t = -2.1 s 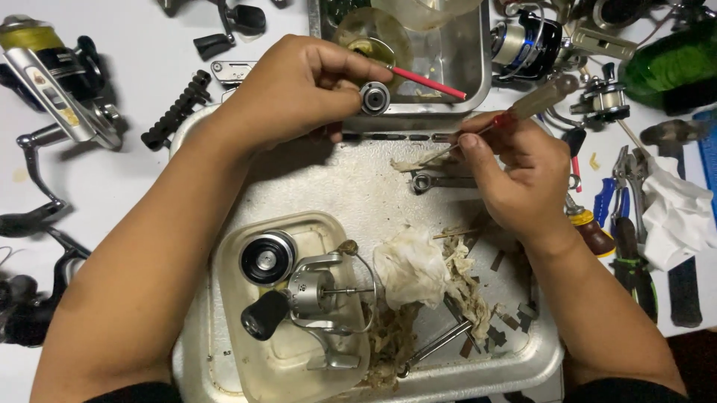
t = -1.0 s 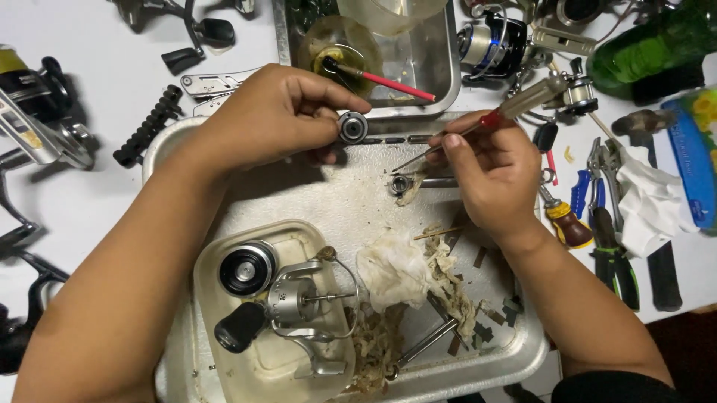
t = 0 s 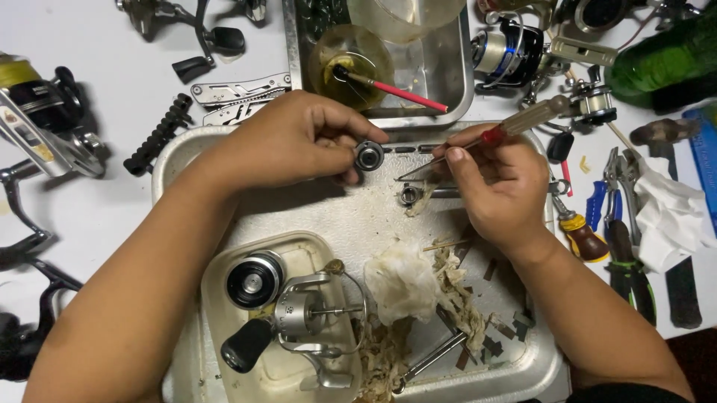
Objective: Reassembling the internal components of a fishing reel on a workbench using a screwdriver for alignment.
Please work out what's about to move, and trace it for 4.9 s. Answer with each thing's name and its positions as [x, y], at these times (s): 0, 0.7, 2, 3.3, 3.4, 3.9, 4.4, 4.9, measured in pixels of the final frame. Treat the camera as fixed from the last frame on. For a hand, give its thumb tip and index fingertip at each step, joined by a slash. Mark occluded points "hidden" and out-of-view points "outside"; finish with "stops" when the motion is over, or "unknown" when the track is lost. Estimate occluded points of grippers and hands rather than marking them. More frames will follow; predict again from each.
small round metal bearing housing: [369, 157] [369, 160] [360, 137] [382, 188] [382, 188] [386, 187] [389, 189] [391, 191]
screwdriver with clear handle and red collar: [490, 137] [491, 140] [391, 202] [404, 164] [404, 164] [414, 161] [404, 175] [408, 178]
left hand: [351, 158]/[387, 143] [350, 163]/[387, 148] [338, 148]/[371, 117] [370, 193]/[397, 83] [370, 193]/[397, 72] [369, 192]/[397, 111] [373, 190]/[393, 142] [374, 201]/[397, 138]
right hand: [453, 149]/[449, 144] [452, 152]/[447, 148] [414, 192]/[397, 185] [398, 178]/[395, 166] [397, 180]/[396, 165] [411, 174]/[416, 165] [406, 188]/[404, 180] [418, 183]/[410, 178]

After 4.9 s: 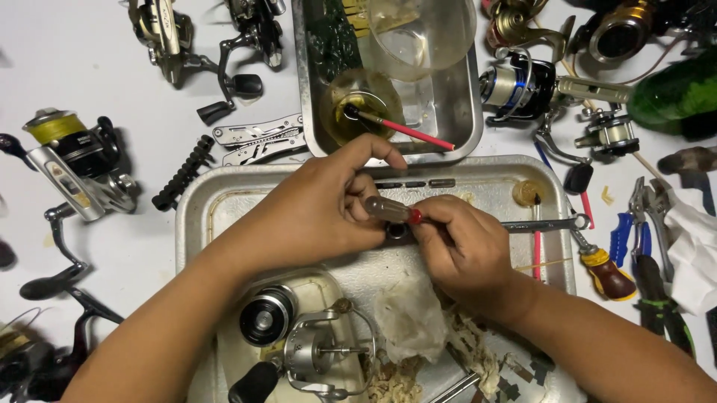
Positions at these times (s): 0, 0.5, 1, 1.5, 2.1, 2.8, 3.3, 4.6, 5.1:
screwdriver with clear handle and red collar: [416, 216] [448, 188] [415, 211] [411, 220] [411, 219] [535, 165] [558, 164] [547, 170] [557, 174]
right hand: [425, 221]/[418, 216] [437, 203]/[440, 193] [412, 227]/[411, 219] [406, 234]/[412, 227] [411, 226]/[412, 219] [513, 188]/[486, 179] [502, 187]/[503, 177] [489, 198]/[492, 185] [497, 198]/[500, 185]

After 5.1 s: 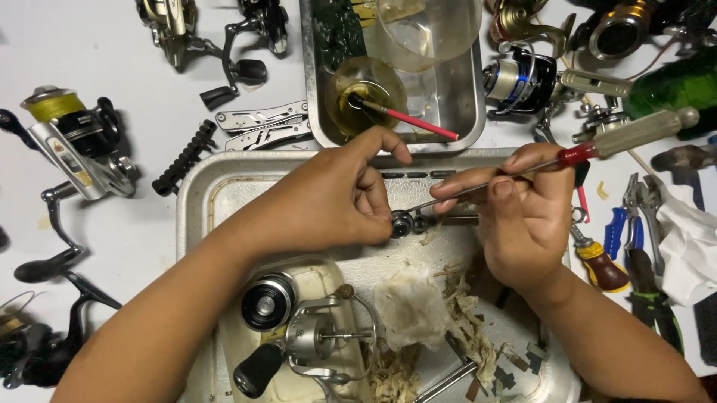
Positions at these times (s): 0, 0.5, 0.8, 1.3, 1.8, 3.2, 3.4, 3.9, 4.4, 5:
small round metal bearing housing: [400, 224] [385, 230] [375, 223] [360, 219] [345, 216] [329, 149] [329, 152] [374, 172] [357, 173] hidden
screwdriver with clear handle and red collar: [562, 159] [527, 150] [517, 153] [507, 165] [481, 178] [355, 257] [383, 229] [496, 177] [481, 205] [615, 141]
left hand: [385, 237]/[411, 172] [376, 233]/[387, 223] [364, 222]/[378, 211] [350, 213]/[335, 222] [337, 215]/[353, 225] [326, 129]/[347, 145] [332, 135]/[354, 147] [379, 175]/[407, 176] [412, 184]/[417, 178] [399, 160]/[406, 159]
right hand: [502, 184]/[505, 170] [475, 178]/[480, 170] [466, 182]/[469, 173] [457, 190]/[461, 181] [432, 204]/[435, 196] [363, 243]/[361, 233] [374, 213]/[376, 205] [421, 161]/[420, 149] [414, 171]/[411, 159] [580, 144]/[517, 141]

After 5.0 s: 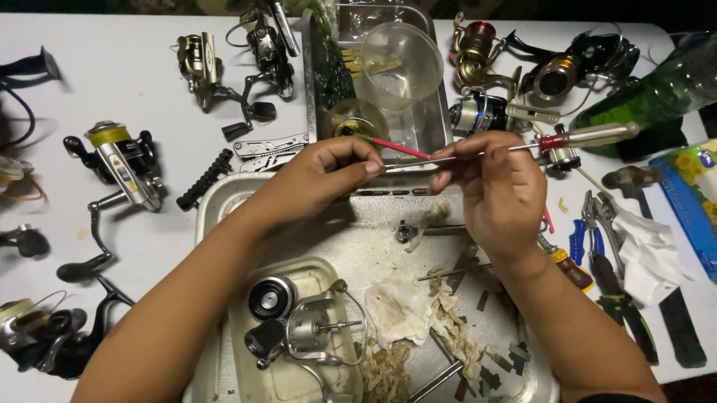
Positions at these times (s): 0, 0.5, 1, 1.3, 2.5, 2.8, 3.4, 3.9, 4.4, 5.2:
small round metal bearing housing: hidden hidden [343, 165] [343, 170] [372, 198] [372, 197] [373, 199] [374, 203] [374, 213] [373, 221]
screwdriver with clear handle and red collar: [531, 146] [530, 164] [524, 197] [534, 193] [514, 206] [497, 208] [480, 217] [458, 219] [443, 203] [432, 206]
left hand: [379, 166]/[385, 167] [380, 166]/[384, 167] [380, 169]/[386, 165] [349, 152]/[380, 133] [371, 214]/[392, 162] [373, 215]/[391, 162] [374, 218]/[394, 165] [376, 220]/[396, 170] [376, 228]/[395, 181] [371, 233]/[398, 194]
right hand: [507, 148]/[467, 151] [504, 162]/[473, 162] [485, 186]/[455, 180] [500, 183]/[467, 177] [458, 197]/[438, 194] [444, 201]/[426, 194] [429, 206]/[418, 197] [421, 214]/[403, 195] [409, 214]/[403, 196] [408, 215]/[395, 211]

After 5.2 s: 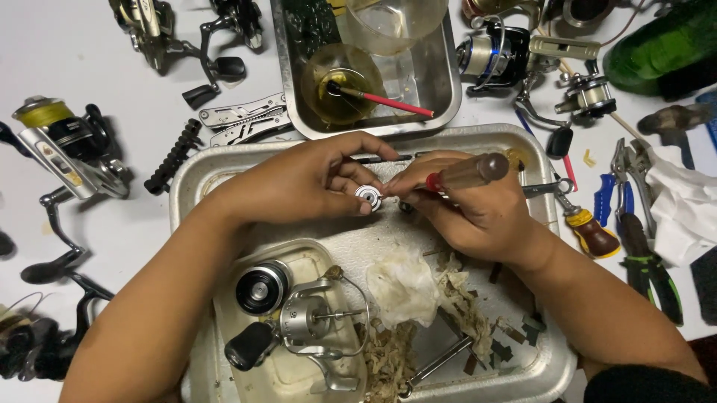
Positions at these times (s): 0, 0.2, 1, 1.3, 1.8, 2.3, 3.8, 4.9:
small round metal bearing housing: [367, 198] [369, 200] [374, 199] [375, 190] [375, 171] [369, 145] [384, 173] [354, 140]
screwdriver with clear handle and red collar: [438, 181] [439, 181] [442, 183] [464, 168] [497, 156] [613, 127] [407, 141] [676, 123]
left hand: [367, 212]/[396, 162] [368, 213]/[398, 165] [364, 216]/[401, 167] [366, 207]/[399, 165] [366, 190]/[394, 143] [366, 161]/[368, 135] [372, 191]/[396, 165] [361, 157]/[373, 138]
right hand: [408, 193]/[392, 189] [403, 196]/[398, 190] [408, 197]/[401, 192] [416, 182]/[413, 176] [433, 171]/[441, 158] [514, 137]/[526, 127] [399, 173]/[402, 168] outside/[693, 159]

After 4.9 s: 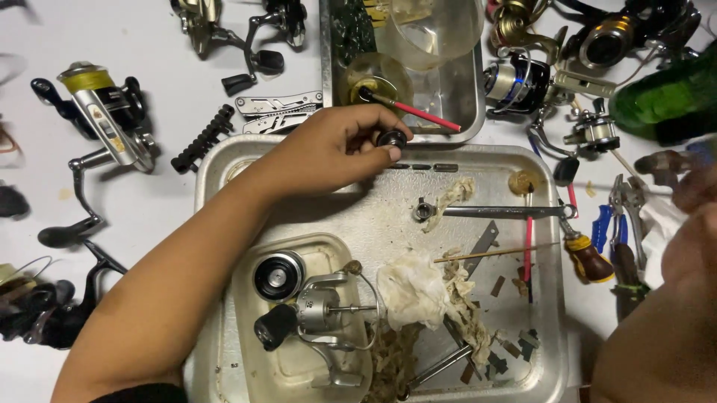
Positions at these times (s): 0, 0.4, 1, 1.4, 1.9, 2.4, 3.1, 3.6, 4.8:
small round metal bearing housing: [391, 141] [373, 126] [376, 123] [378, 127] [381, 129] [385, 131] [388, 135] [390, 140] [397, 151]
screwdriver with clear handle and red collar: [670, 165] [572, 204] [489, 198] [484, 197] [479, 201] [483, 215] [479, 212] [482, 217] [476, 225]
left hand: [397, 158]/[407, 142] [389, 138]/[403, 130] [394, 134]/[397, 132] [397, 135]/[401, 130] [397, 141]/[397, 128] [397, 142]/[395, 129] [400, 146]/[397, 134] [403, 152]/[401, 138] [410, 163]/[406, 147]
right hand: [713, 184]/[683, 199] [574, 210]/[624, 213] [496, 217]/[493, 195] [495, 218]/[490, 196] [494, 221]/[486, 197] [475, 234]/[485, 202] [475, 225]/[483, 208] [470, 224]/[476, 204] [476, 227]/[461, 209]

